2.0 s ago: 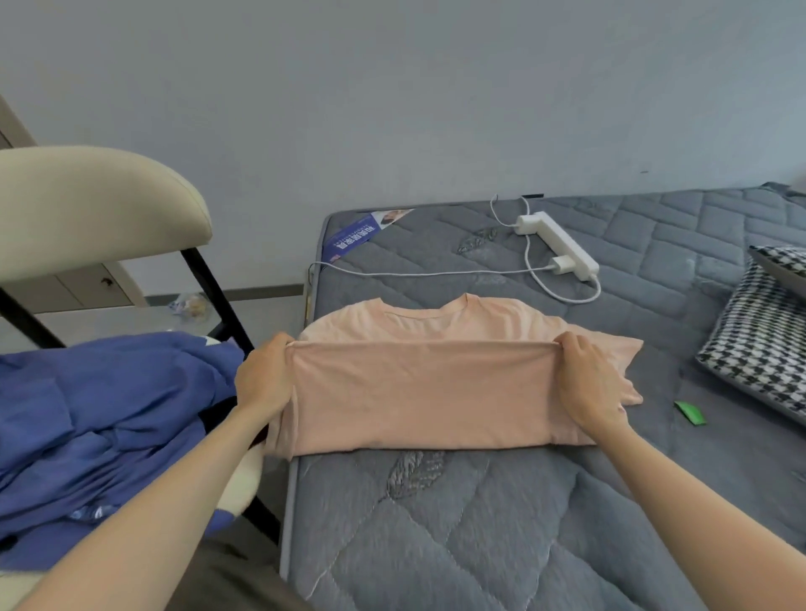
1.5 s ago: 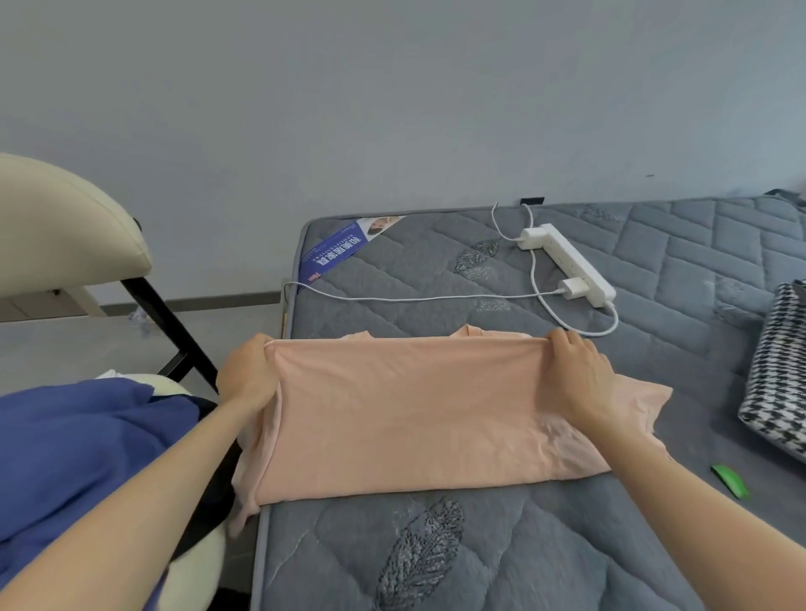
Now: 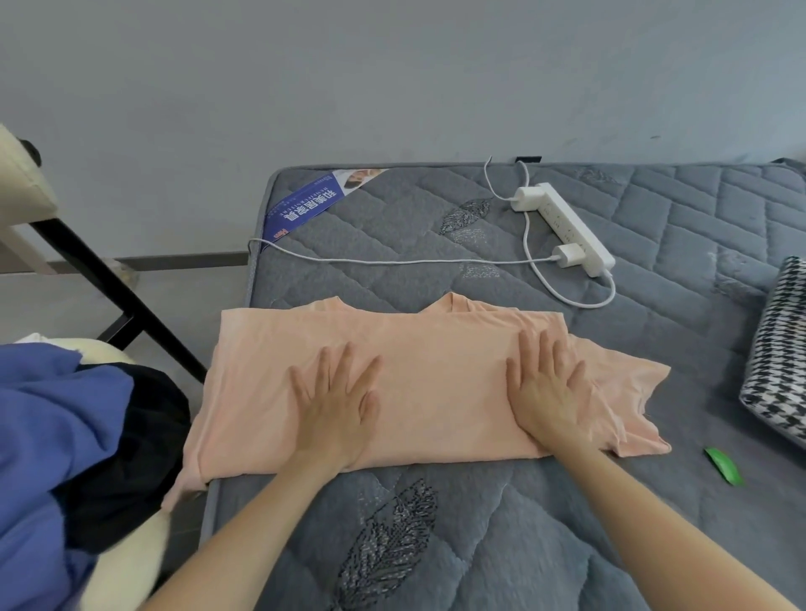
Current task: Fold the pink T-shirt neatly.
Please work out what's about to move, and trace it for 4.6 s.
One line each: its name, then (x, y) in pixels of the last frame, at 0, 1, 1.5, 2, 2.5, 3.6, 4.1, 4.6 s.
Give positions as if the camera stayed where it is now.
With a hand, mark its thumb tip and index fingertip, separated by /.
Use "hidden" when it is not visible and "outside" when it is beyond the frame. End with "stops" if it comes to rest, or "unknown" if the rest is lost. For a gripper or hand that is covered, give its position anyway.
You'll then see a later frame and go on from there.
pink T-shirt: (413, 385) (409, 389) (418, 400) (417, 393) (440, 408) (518, 481) (516, 471) (489, 454)
left hand: (371, 389)/(374, 351) (270, 473)/(337, 411) (323, 465)/(354, 419) (277, 445)/(295, 459) (300, 463)/(308, 462) (285, 504)/(281, 492) (219, 466)/(211, 462) (216, 440)/(216, 452)
right hand: (512, 359)/(525, 331) (574, 446)/(549, 407) (609, 460)/(618, 453) (587, 429)/(586, 427) (626, 459)/(621, 448) (501, 557)/(480, 575) (346, 459)/(361, 414) (281, 459)/(287, 404)

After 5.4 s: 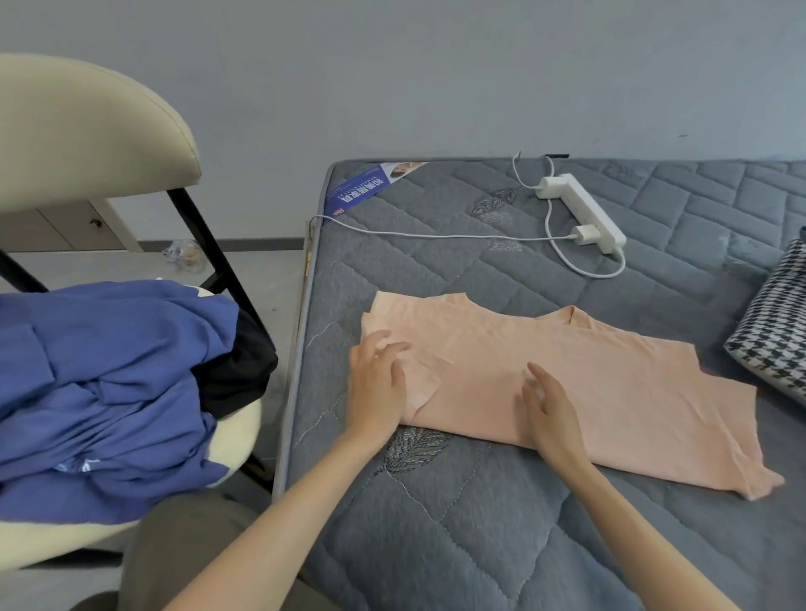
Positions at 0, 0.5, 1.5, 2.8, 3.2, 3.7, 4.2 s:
pink T-shirt: (548, 380) (549, 384) (531, 379) (523, 378) stops
left hand: (389, 358)/(404, 339) (405, 386)/(397, 353) (547, 405)/(543, 376) (482, 385)/(489, 358) (462, 392)/(441, 348) (458, 375)/(443, 347) (439, 339)/(435, 347)
right hand: (525, 386)/(529, 362) (483, 404)/(483, 371) (725, 432)/(728, 459) (694, 414)/(694, 432) (670, 418)/(681, 385) (652, 435)/(648, 398) (591, 410)/(598, 379)

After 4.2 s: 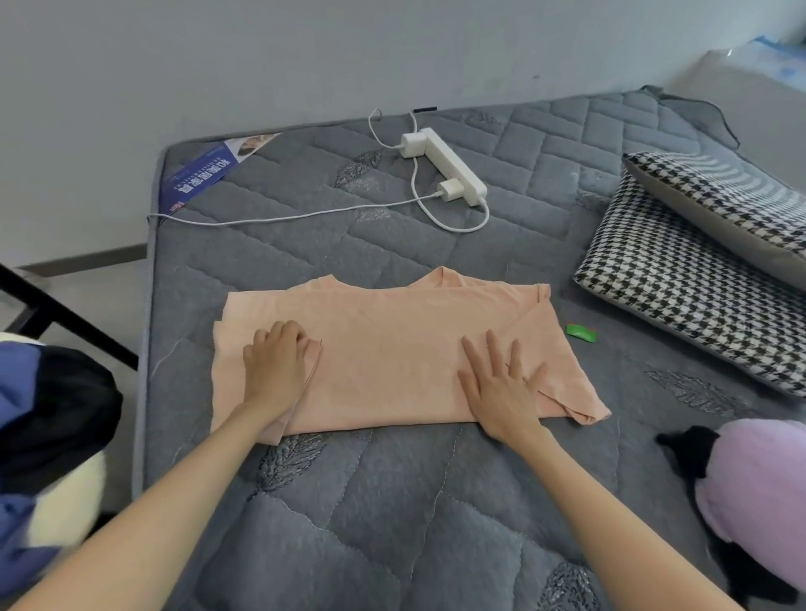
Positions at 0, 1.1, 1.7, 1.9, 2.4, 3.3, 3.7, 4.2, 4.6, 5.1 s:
pink T-shirt: (393, 355) (384, 355) (392, 341) (384, 339) (278, 372) (371, 358) (373, 363) (377, 359) (375, 357) (386, 355)
left hand: (299, 333)/(298, 342) (237, 383)/(228, 356) (236, 406)/(224, 418) (223, 401)/(217, 411) (89, 370)/(77, 374) (361, 412)/(361, 370) (335, 392)/(349, 376) (332, 430)/(354, 399) (338, 432)/(352, 408) (480, 448)/(480, 394)
right hand: (464, 369)/(469, 336) (397, 372)/(391, 342) (239, 336)/(220, 340) (242, 332)/(232, 328) (140, 288)/(141, 281) (408, 327)/(389, 324) (370, 323)/(367, 317) (386, 325)/(386, 305) (391, 322)/(393, 308) (481, 319)/(487, 319)

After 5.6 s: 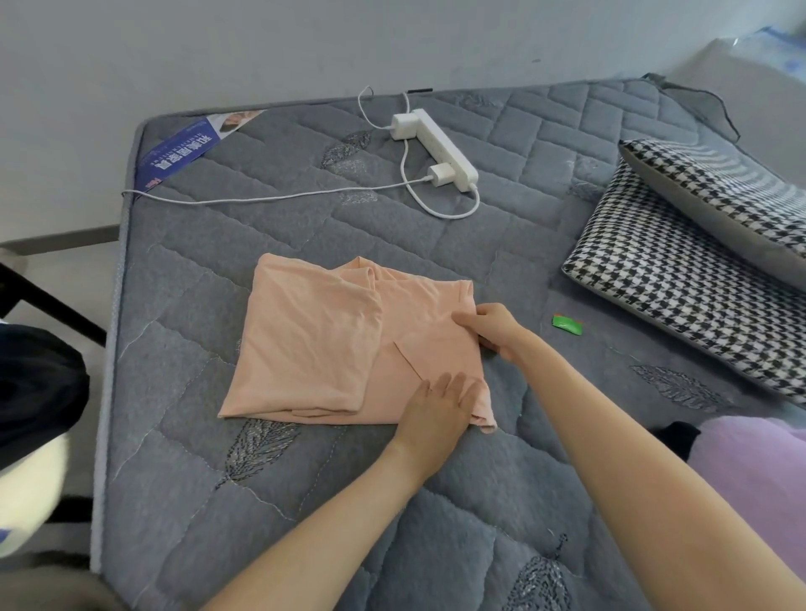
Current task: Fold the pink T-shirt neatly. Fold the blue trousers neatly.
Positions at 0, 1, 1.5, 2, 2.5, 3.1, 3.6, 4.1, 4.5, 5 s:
pink T-shirt: (363, 343) outside (64, 353) (106, 358) (131, 341) (183, 327) hidden hidden hidden hidden
left hand: (460, 406)/(477, 368) (248, 384)/(248, 364) (235, 380)/(244, 372) (237, 354)/(250, 357) (284, 319)/(280, 281) (281, 333)/(271, 298) (62, 334)/(58, 284) outside outside unknown
right hand: (454, 315)/(474, 325) (268, 254)/(270, 257) (271, 283)/(260, 286) (309, 321)/(320, 289) (330, 305)/(338, 269) (320, 318)/(325, 285) (179, 288)/(160, 261) outside outside unknown

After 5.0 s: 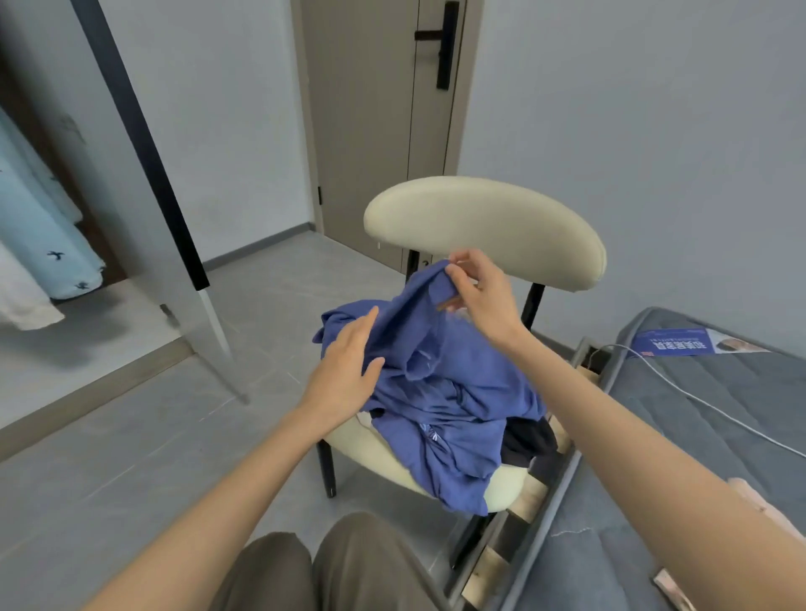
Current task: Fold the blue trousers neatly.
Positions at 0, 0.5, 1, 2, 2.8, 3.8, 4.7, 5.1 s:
blue trousers: (435, 353) (482, 333) (463, 342) (534, 306) (472, 374) (538, 390) (514, 377) (473, 419)
left hand: (381, 356)/(373, 305) (462, 313)/(448, 342) (512, 262)/(515, 277) (560, 281)/(548, 252) (528, 247)/(532, 247) (498, 249)/(514, 249) (464, 302)/(481, 278) (481, 305)/(497, 280)
right hand: (451, 267)/(447, 269) (657, 220)/(653, 217) (498, 393)/(518, 362) (672, 149)/(667, 156) (511, 341)/(528, 338) (666, 251)/(659, 292) (608, 259)/(609, 245) (530, 300)/(532, 332)

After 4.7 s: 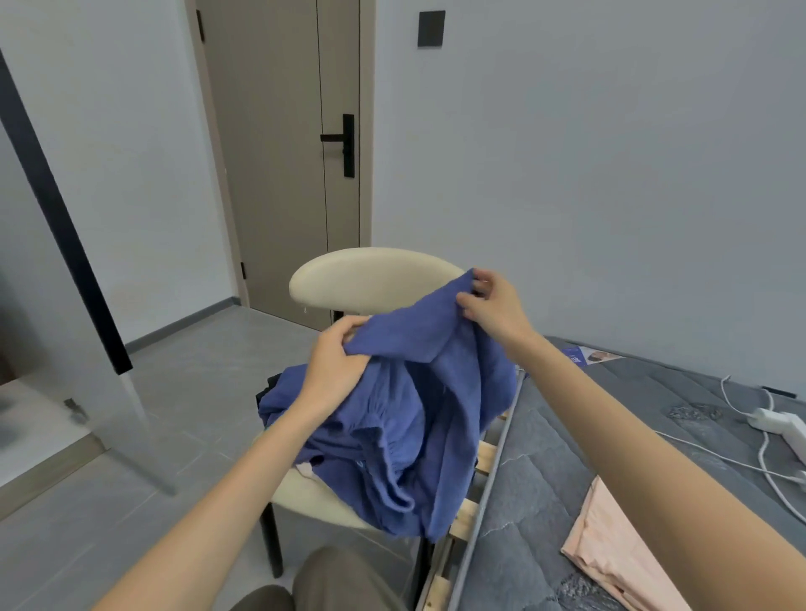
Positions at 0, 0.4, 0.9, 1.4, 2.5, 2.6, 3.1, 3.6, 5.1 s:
blue trousers: (428, 403) (399, 445) (410, 428) (392, 443) outside outside outside outside outside
left hand: (369, 341)/(378, 322) (381, 341)/(390, 322) (373, 310)/(381, 316) (363, 275)/(377, 276) unknown
right hand: (461, 299)/(461, 290) (415, 333)/(421, 357) (449, 314)/(440, 309) (383, 364)/(407, 346) outside outside outside outside outside

